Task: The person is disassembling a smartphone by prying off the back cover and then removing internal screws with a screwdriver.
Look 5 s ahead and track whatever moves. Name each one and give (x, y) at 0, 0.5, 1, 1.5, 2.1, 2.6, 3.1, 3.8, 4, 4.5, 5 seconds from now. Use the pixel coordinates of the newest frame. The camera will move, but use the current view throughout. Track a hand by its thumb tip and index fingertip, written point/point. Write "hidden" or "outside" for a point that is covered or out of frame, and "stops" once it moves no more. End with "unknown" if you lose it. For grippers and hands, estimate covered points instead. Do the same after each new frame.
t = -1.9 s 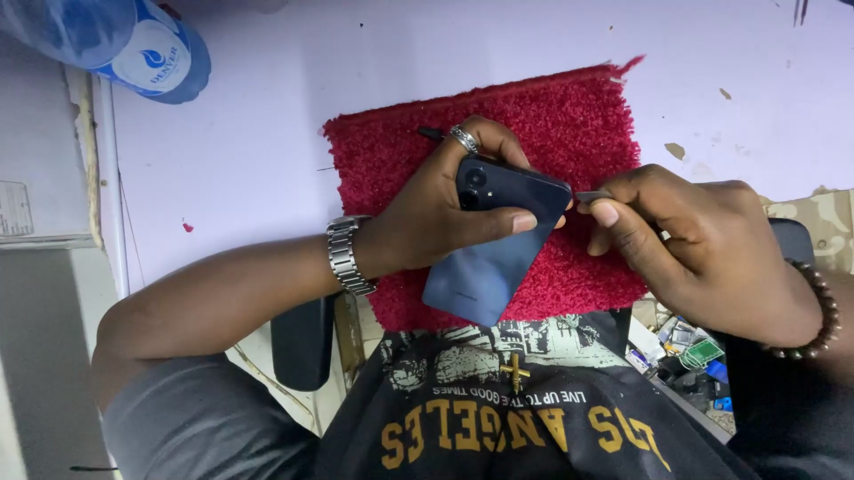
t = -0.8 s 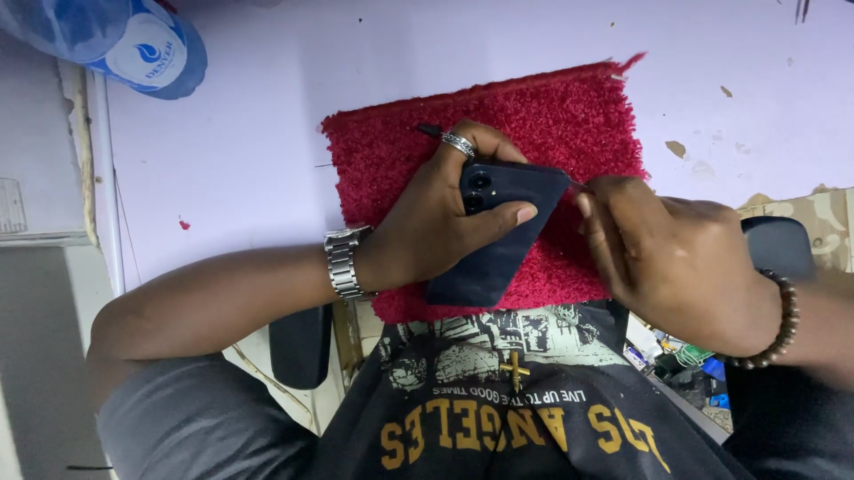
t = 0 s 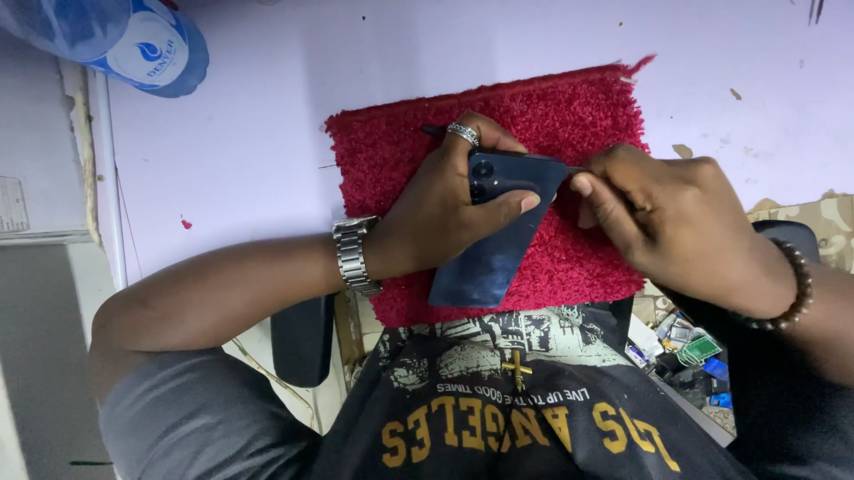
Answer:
dark blue smartphone: (496, 233) (495, 225) (479, 143) (556, 219) (552, 161) (555, 166) (557, 164) (562, 168) (561, 167) (563, 179) (578, 177)
dark blue phone back cover: (496, 236) (495, 228) (479, 143) (560, 222) hidden hidden hidden hidden hidden hidden hidden
metal utility blade: (575, 169) (576, 159) (575, 194) (631, 203) (632, 159) (605, 170) (602, 167) (599, 173) stops
left hand: (535, 201)/(511, 155) (529, 190)/(511, 145) (453, 90)/(445, 56) (540, 244)/(552, 154) (519, 177)/(513, 160) (504, 170)/(507, 178) (505, 171)/(511, 175) (507, 172)/(517, 176) (508, 174)/(521, 171) (498, 172)/(521, 179) (534, 187)/(566, 177)
right hand: (577, 194)/(586, 215) (583, 174)/(587, 192) (542, 227)/(544, 177) (592, 217)/(562, 184) (654, 152)/(653, 154) (620, 160)/(620, 154) (631, 160)/(617, 158) (638, 170)/(609, 157) (627, 168)/(615, 154) (653, 152)/(615, 162) (668, 146)/(610, 158)

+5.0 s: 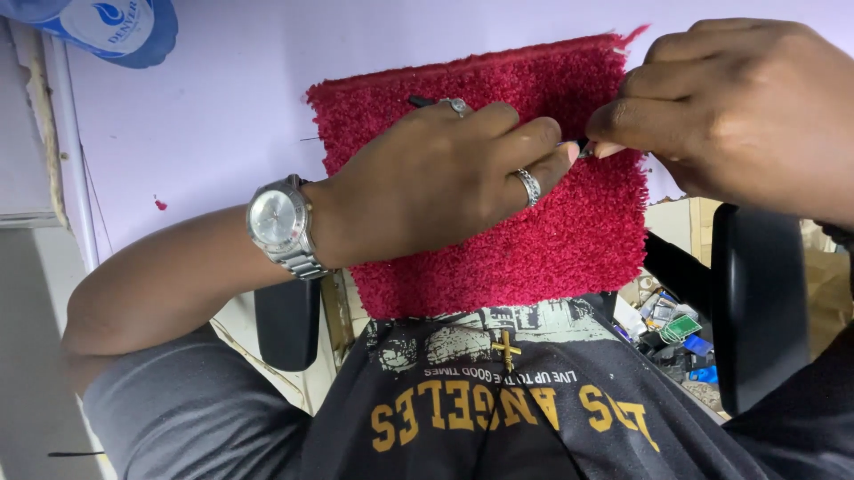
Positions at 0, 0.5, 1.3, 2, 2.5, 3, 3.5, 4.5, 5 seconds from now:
dark blue smartphone: (567, 147) (548, 136) (551, 126) (556, 126) (557, 126) (567, 125) (540, 158) (603, 152) (605, 158)
metal utility blade: (587, 149) (590, 135) (596, 127) (622, 56) (705, 106) stops
left hand: (522, 158)/(555, 147) (550, 166)/(533, 138) (544, 156)/(510, 147) (540, 149)/(529, 142) (514, 145)/(572, 139) (513, 136)/(570, 140) (525, 174)/(558, 120) (604, 220)/(638, 35) (603, 234)/(638, 58)
right hand: (659, 115)/(600, 128) (653, 102)/(606, 120) (605, 125)/(606, 135) (650, 58)/(625, 50) (599, 138)/(597, 139) (549, 158)/(594, 148) (563, 164)/(589, 177) (633, 193)/(629, 200) (633, 212)/(622, 215)

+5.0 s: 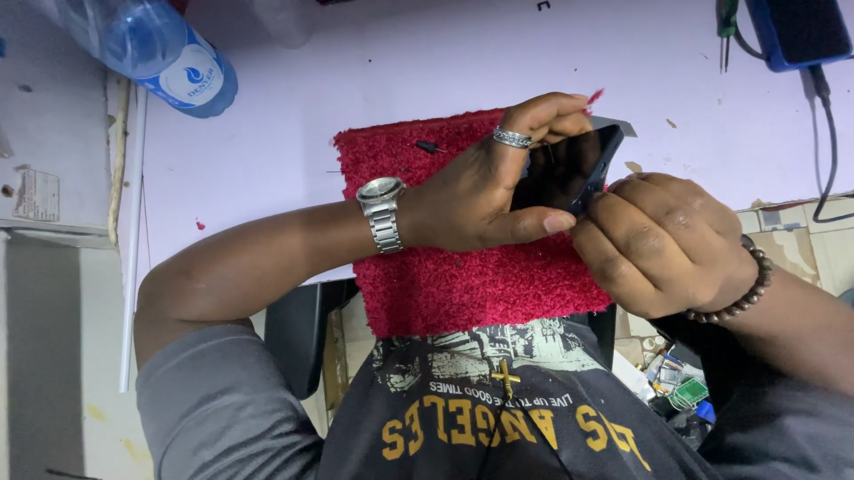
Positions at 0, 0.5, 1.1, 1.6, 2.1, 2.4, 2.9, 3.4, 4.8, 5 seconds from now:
dark blue smartphone: (563, 169) (562, 170) (563, 166) (565, 162) (568, 158) (565, 154) (565, 144) (564, 138) (543, 166) (542, 175)
left hand: (566, 226)/(579, 99) (563, 223)/(578, 109) (559, 221)/(571, 120) (556, 212)/(564, 112) (555, 205)/(563, 108) (554, 198)/(560, 106) (552, 190)/(557, 104) (551, 183)/(556, 95) (567, 241)/(544, 92) (571, 237)/(554, 118)
right hand: (588, 209)/(581, 214) (585, 208)/(584, 217) (581, 214)/(585, 221) (586, 217)/(587, 221) (583, 210)/(586, 219) (583, 209)/(586, 219) (585, 213)/(584, 222) (583, 216)/(585, 225) (673, 226)/(672, 159) (592, 203)/(564, 173)

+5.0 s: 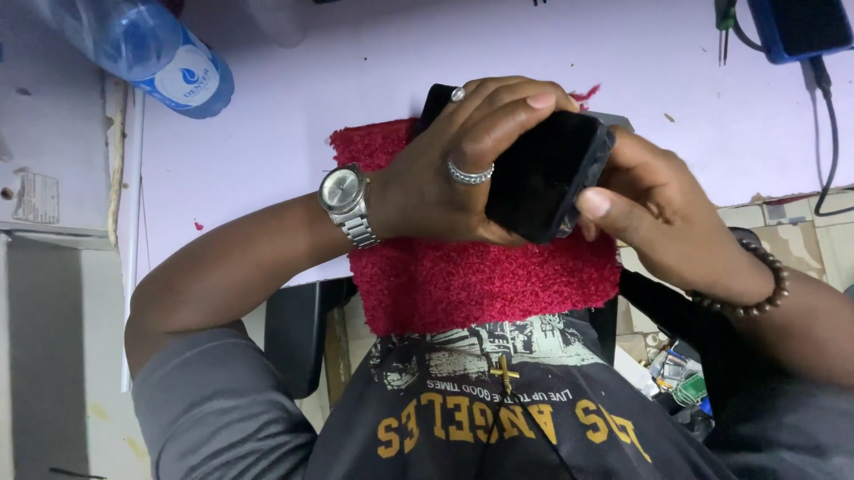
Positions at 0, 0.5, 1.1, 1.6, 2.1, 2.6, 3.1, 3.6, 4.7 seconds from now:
dark blue smartphone: (534, 171) (503, 174) (531, 142) (499, 150) (498, 137) (500, 139) (508, 131) (511, 132) (535, 171)
dark blue phone back cover: (587, 187) (563, 168) (537, 148) (511, 162) (515, 157) (515, 149) (522, 141) (524, 141) (535, 171)
left hand: (565, 233)/(542, 112) (555, 204)/(573, 216) (569, 201)/(534, 170) (528, 222)/(528, 171) (529, 193)/(532, 170) (519, 198)/(517, 145) (519, 188)/(490, 89) (514, 184)/(496, 95) (522, 207)/(522, 128)
right hand: (584, 198)/(557, 168) (542, 218)/(528, 218) (553, 191)/(553, 139) (536, 222)/(523, 163) (543, 214)/(527, 161) (550, 211)/(532, 158) (564, 211)/(540, 162) (567, 210)/(546, 161) (555, 225)/(543, 131)

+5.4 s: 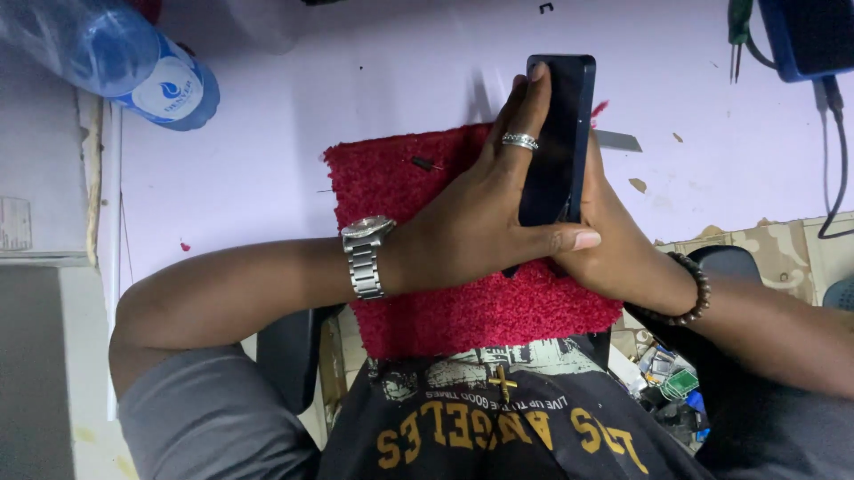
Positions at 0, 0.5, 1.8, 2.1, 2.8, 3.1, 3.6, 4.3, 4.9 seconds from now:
dark blue smartphone: (560, 160) (573, 180) (578, 186) (579, 187) (580, 185) (581, 186) (589, 178) (599, 171) (606, 167)
dark blue phone back cover: (554, 153) (561, 168) (565, 161) (566, 161) (571, 143) (570, 139) (575, 128) (583, 121) (585, 115)
left hand: (593, 243)/(538, 71) (573, 235)/(552, 96) (558, 256)/(549, 103) (554, 248)/(552, 105) (545, 242)/(554, 107) (538, 233)/(558, 105) (535, 227)/(557, 95) (535, 220)/(562, 99) (531, 210)/(574, 116)
right hand: (516, 212)/(556, 84) (521, 227)/(564, 103) (541, 243)/(536, 160) (554, 239)/(555, 137) (553, 227)/(563, 130) (566, 228)/(567, 131) (572, 225)/(567, 168) (576, 226)/(588, 139) (587, 225)/(586, 155)

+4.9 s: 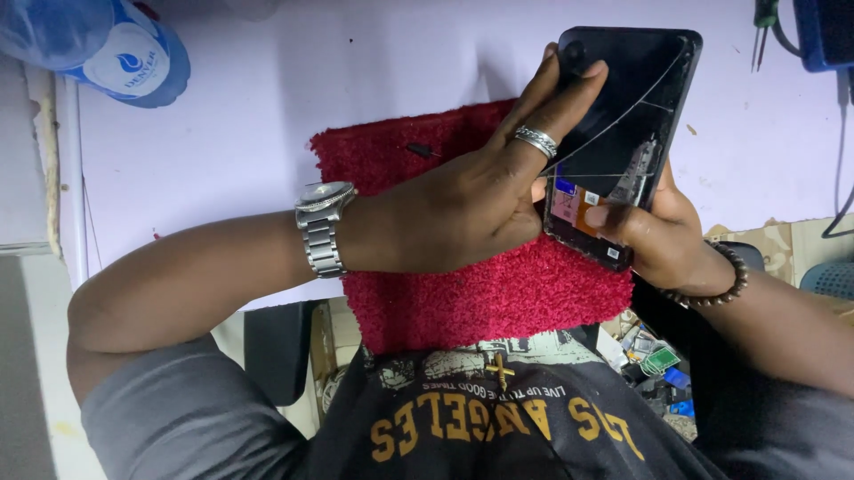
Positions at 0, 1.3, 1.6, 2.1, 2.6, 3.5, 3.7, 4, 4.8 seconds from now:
dark blue smartphone: (618, 157) (578, 194) (580, 191) (579, 190) (577, 182) (568, 203) (565, 201) (560, 191) (572, 173)
dark blue phone back cover: (607, 104) (561, 124) (564, 115) (561, 110) (525, 169) (459, 279) (458, 275) (458, 260) (468, 229)
left hand: (538, 205)/(596, 106) (547, 161)/(538, 160) (547, 169)/(553, 130) (531, 175)/(528, 178) (498, 171)/(520, 179) (562, 151)/(537, 169) (552, 137)/(537, 149) (544, 135)/(531, 148) (524, 116)/(500, 150)
right hand: (594, 219)/(596, 143) (527, 244)/(517, 172) (542, 234)/(525, 184) (549, 230)/(533, 195) (550, 225)/(521, 200) (532, 245)/(532, 155) (530, 243)/(522, 192) (532, 227)/(513, 214) (551, 213)/(516, 205)

